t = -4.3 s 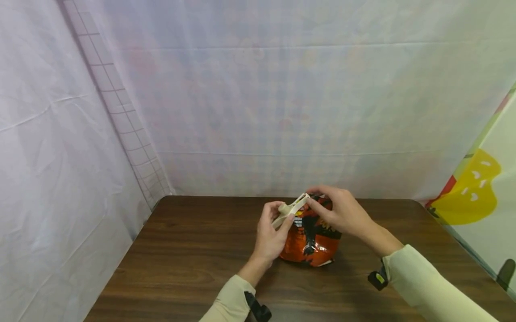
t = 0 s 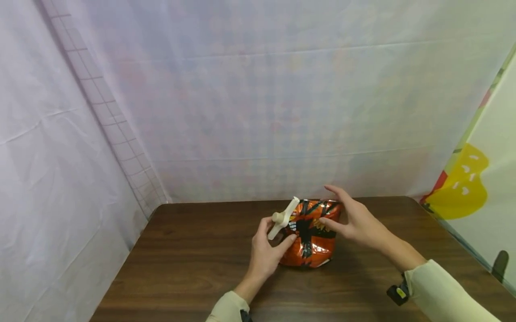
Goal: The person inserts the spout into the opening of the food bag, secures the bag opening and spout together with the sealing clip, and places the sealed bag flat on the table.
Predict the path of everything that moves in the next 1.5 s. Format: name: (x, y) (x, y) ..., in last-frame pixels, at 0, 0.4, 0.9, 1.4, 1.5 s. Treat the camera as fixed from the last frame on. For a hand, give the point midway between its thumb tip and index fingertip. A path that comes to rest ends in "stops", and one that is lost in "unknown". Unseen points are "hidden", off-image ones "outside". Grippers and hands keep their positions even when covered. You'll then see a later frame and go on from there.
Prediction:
left hand: (295, 224) (291, 229) stops
right hand: (328, 200) (337, 213) (332, 236) stops

